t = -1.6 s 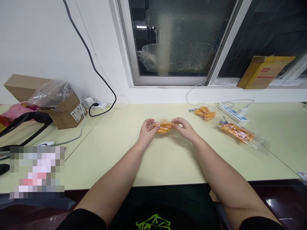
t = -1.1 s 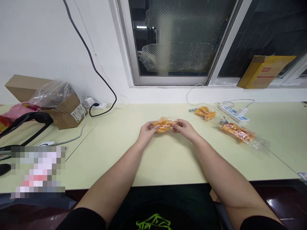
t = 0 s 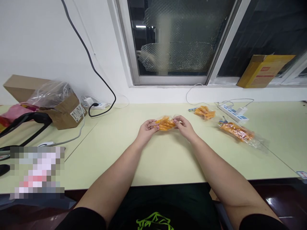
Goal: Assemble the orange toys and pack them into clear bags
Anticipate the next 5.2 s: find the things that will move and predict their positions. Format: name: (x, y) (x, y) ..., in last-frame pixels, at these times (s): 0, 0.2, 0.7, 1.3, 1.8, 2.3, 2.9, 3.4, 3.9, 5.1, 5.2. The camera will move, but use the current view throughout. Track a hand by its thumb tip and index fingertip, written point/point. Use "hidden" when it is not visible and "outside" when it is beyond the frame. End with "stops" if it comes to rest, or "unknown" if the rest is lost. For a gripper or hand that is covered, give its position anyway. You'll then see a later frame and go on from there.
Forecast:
clear bag with colorful header: (165, 124) (165, 124) (164, 123) (162, 130) (165, 126) (182, 125) (201, 123) (208, 124) stops
left hand: (160, 127)/(156, 122) (160, 126)/(155, 123) (153, 120)/(152, 123) (154, 120)/(149, 121) (156, 126)/(155, 127) (159, 131)/(159, 130) (161, 135)/(162, 134) (161, 135)/(162, 134) (163, 136)/(164, 140) (156, 141)/(160, 138) (156, 140)/(160, 138)
right hand: (174, 120)/(173, 121) (175, 119)/(174, 122) (178, 118)/(177, 120) (169, 128)/(167, 131) (175, 125)/(175, 129) unknown

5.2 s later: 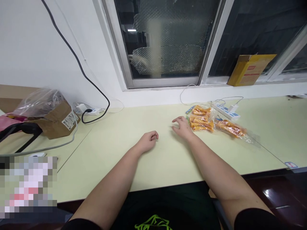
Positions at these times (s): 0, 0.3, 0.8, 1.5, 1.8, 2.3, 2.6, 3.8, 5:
clear bag with colorful header: (201, 123) (202, 125) (166, 125) (164, 121) (162, 120) (162, 121) (161, 126) (187, 119) (159, 118)
left hand: (153, 143)/(157, 140) (152, 137)/(154, 136) (153, 134)/(153, 126) (156, 138)/(159, 128) (159, 139)/(163, 128) (161, 141)/(166, 136) (157, 136)/(160, 130) (153, 136)/(156, 132) (135, 120)/(140, 117)
right hand: (174, 127)/(173, 122) (188, 122)/(194, 117) (167, 134)/(164, 130) (174, 123)/(176, 125) (170, 125)/(171, 126) (176, 118)/(176, 119) (175, 119)/(178, 121) (204, 110)/(205, 110) (180, 116)/(183, 117)

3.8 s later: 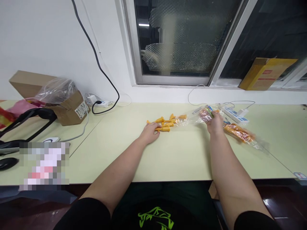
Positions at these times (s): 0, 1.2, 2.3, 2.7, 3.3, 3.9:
clear bag with colorful header: (193, 118) (167, 115) (168, 127) (170, 128) (167, 115) (168, 118)
left hand: (158, 132)/(161, 128) (144, 115)/(147, 113) (152, 119)/(150, 119) (148, 116)/(149, 118) (150, 119)/(141, 113) (153, 126)/(150, 112)
right hand: (212, 112)/(212, 111) (187, 115)/(190, 116) (182, 119)/(182, 122) (190, 113)/(187, 118) (181, 118)/(183, 120) (184, 118)/(185, 115)

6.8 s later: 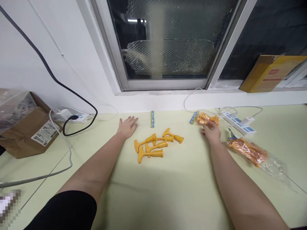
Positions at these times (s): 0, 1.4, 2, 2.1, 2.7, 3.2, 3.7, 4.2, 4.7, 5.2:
clear bag with colorful header: (138, 120) (134, 130) stops
clear bag with colorful header: (207, 119) (168, 155) (168, 152) (167, 152) (158, 147) (143, 120) (141, 117) (159, 133) (162, 145) (159, 143)
bunch of orange toy parts: hidden hidden hidden hidden (162, 154) (159, 172) (158, 177) stops
left hand: (136, 124)/(138, 119) (158, 153)/(160, 154) (160, 138)/(163, 137) (160, 138)/(162, 137) (145, 127)/(137, 124) (119, 111)/(110, 108) (126, 124)/(122, 119) (143, 130)/(140, 119) (147, 136)/(149, 129) (144, 133)/(145, 125)
right hand: (202, 125)/(207, 121) (177, 147)/(178, 143) (169, 155)/(172, 140) (170, 153)/(171, 141) (167, 161)/(169, 145) (165, 166)/(161, 153) (166, 166)/(165, 146) (195, 139)/(186, 134) (179, 144)/(176, 145) (184, 140)/(179, 143)

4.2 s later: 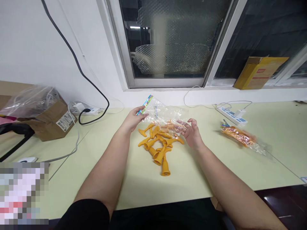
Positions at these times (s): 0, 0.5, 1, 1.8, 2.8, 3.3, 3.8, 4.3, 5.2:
clear bag with colorful header: (163, 116) (165, 124) (163, 123) (165, 132) (163, 117) (167, 116) (159, 109) (111, 90) (143, 111)
left hand: (149, 116)/(146, 108) (153, 119)/(154, 115) (150, 117)/(151, 112) (150, 120)/(154, 115) (149, 118)/(149, 111) (149, 121)/(150, 114) (142, 112)/(141, 105) (124, 105)/(114, 93) (150, 112)/(152, 109)
right hand: (192, 121)/(185, 120) (179, 127)/(177, 129) (183, 123)/(180, 127) (185, 124)/(179, 125) (184, 124)/(181, 128) (188, 121)/(185, 125) (190, 121)/(190, 123) (183, 126)/(184, 128) (178, 131)/(178, 132)

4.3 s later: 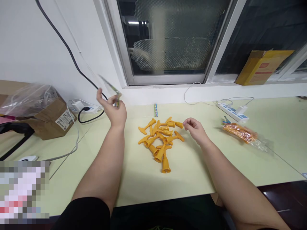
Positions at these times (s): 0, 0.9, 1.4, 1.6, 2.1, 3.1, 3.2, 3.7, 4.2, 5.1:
clear bag with colorful header: (109, 88) (142, 109) stops
clear bag of orange toy parts: (243, 135) (243, 135) (243, 135) (243, 135) (243, 135) (220, 124) (210, 121) (203, 123) (199, 124) (184, 121)
left hand: (122, 103)/(112, 90) (149, 110)/(152, 107) (154, 109)/(155, 110) (157, 112)/(157, 110) (151, 111)/(151, 109) unknown
right hand: (184, 123)/(184, 125) (178, 128)/(178, 129) (177, 131)/(176, 132) (177, 133)/(175, 133) (181, 128)/(179, 129) (206, 123)/(211, 119) (197, 124)/(201, 118) (191, 124)/(195, 117) (207, 123)/(219, 122) (198, 119)/(199, 115)

